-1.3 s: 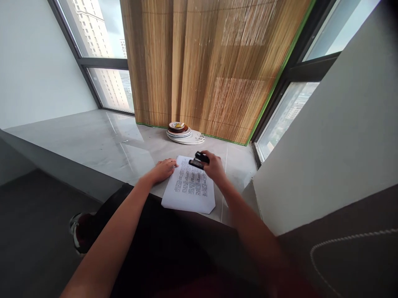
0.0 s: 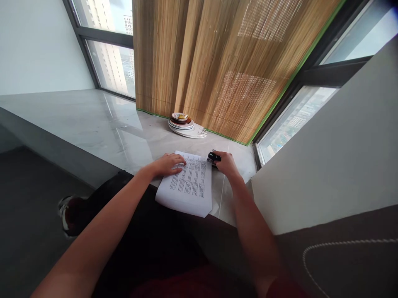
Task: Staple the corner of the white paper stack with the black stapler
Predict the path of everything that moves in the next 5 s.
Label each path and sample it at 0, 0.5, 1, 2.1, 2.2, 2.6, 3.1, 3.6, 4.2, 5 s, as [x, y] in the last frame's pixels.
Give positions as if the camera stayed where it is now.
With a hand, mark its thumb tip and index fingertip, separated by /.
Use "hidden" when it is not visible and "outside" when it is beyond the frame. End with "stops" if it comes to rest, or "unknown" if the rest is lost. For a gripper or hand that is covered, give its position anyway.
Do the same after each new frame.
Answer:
black stapler: [214, 159] [211, 159] [208, 158] [204, 159] [204, 160] [212, 156] [195, 156] [171, 162] stops
white printed paper stack: [187, 184] [189, 185] [188, 186] [186, 187] [186, 188] [190, 188] [160, 191] stops
left hand: [182, 169]/[186, 166] [199, 176]/[206, 166] [197, 177]/[205, 168] [197, 177]/[205, 168] [197, 178]/[204, 168] [197, 178]/[203, 168] [178, 147]/[180, 149] [162, 142]/[167, 148] [153, 139]/[158, 145] [153, 139]/[158, 145]

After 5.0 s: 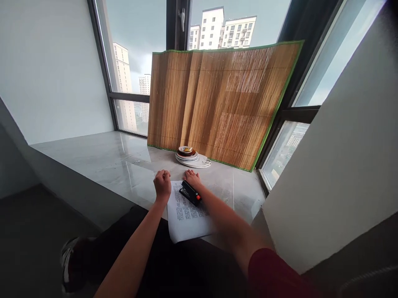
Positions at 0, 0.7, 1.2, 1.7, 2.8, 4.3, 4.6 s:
black stapler: [190, 193] [190, 193] [205, 197] [201, 191] [203, 193] [201, 191] [199, 190]
left hand: [166, 172]/[170, 178] [183, 185]/[185, 188] [186, 192]/[189, 190] [181, 193]/[190, 191] [175, 175]/[180, 180] [173, 182]/[178, 177] [190, 185]/[192, 181]
right hand: [184, 177]/[184, 173] [199, 181]/[200, 177] [195, 185]/[198, 181] [197, 194]/[190, 184] [212, 192]/[220, 197] [199, 192]/[201, 187] [192, 192]/[192, 183]

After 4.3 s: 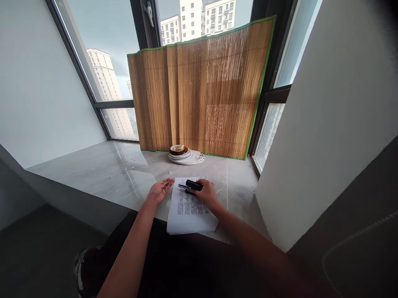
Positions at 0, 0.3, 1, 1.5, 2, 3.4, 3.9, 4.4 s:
left hand: [167, 183]/[171, 177] [180, 184]/[183, 179] [167, 171]/[169, 173] [171, 175]/[172, 172] [171, 183]/[171, 181] [183, 186]/[187, 183] stops
right hand: [192, 189]/[194, 184] [183, 190]/[182, 181] [217, 175]/[214, 176] [220, 177]/[215, 176] [204, 179]/[200, 181] [192, 183]/[191, 184] stops

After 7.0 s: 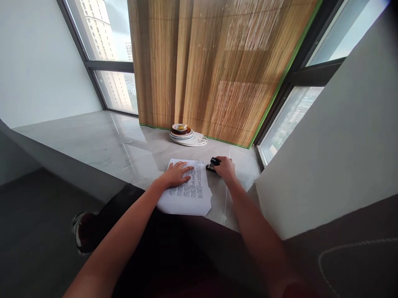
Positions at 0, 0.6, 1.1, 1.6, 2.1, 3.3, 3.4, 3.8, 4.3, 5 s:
black stapler: [213, 165] [208, 164] [203, 166] [202, 167] [201, 166] [202, 166] [202, 166] [206, 166] [205, 158] [192, 182]
white printed paper stack: [186, 188] [187, 192] [187, 195] [187, 195] [187, 195] [187, 195] [187, 195] [188, 195] [186, 193] [192, 199]
left hand: [190, 177]/[193, 168] [194, 181]/[199, 171] [195, 184]/[199, 174] [196, 184]/[200, 174] [196, 184]/[200, 175] [196, 184]/[200, 175] [196, 184]/[200, 175] [195, 183]/[199, 174] [182, 166]/[188, 162] [158, 158]/[163, 159]
right hand: [216, 167]/[212, 161] [207, 167]/[204, 158] [207, 164]/[201, 159] [207, 165]/[201, 159] [207, 165]/[200, 160] [206, 165]/[200, 160] [206, 165]/[200, 160] [207, 167]/[200, 163] [212, 163]/[209, 151] [214, 160]/[218, 159]

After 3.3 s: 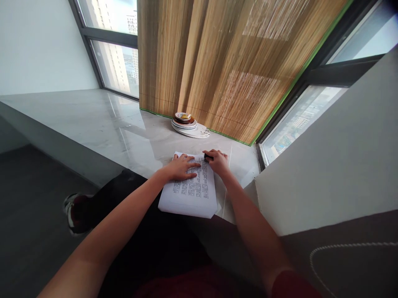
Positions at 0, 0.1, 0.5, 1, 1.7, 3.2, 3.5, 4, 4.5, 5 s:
black stapler: [209, 157] [209, 158] [214, 158] [216, 148] [202, 173] [202, 173] [197, 171] [202, 167] [200, 167] [197, 166]
left hand: [197, 176]/[201, 167] [197, 175]/[201, 167] [196, 175]/[200, 166] [184, 156]/[190, 152] [159, 146]/[164, 147] [178, 162]/[182, 162] [180, 173]/[183, 162] stops
right hand: [208, 158]/[202, 152] [208, 158]/[202, 152] [208, 160]/[202, 155] [215, 156]/[214, 143] [216, 154]/[220, 153] [196, 152]/[197, 153] [191, 175]/[192, 169] [210, 161]/[208, 170] [211, 164]/[214, 172] [210, 166]/[209, 172]

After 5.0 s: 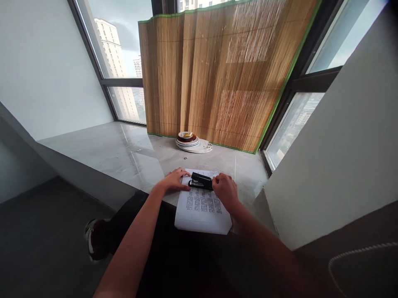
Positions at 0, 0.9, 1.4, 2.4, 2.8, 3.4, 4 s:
small staple strip: [185, 157] [185, 157] [185, 157] [185, 157] [185, 157] [179, 160] [173, 163]
left hand: [189, 190]/[191, 177] [190, 182]/[190, 171] [186, 168]/[190, 170] [197, 183]/[196, 178] [185, 161]/[185, 164] [179, 166]/[183, 166] [181, 165]/[180, 160]
right hand: [216, 179]/[215, 186] [203, 182]/[203, 178] [202, 186]/[193, 185] [197, 186]/[193, 186] [223, 170]/[220, 169] [226, 164]/[222, 162] [197, 180]/[199, 176]

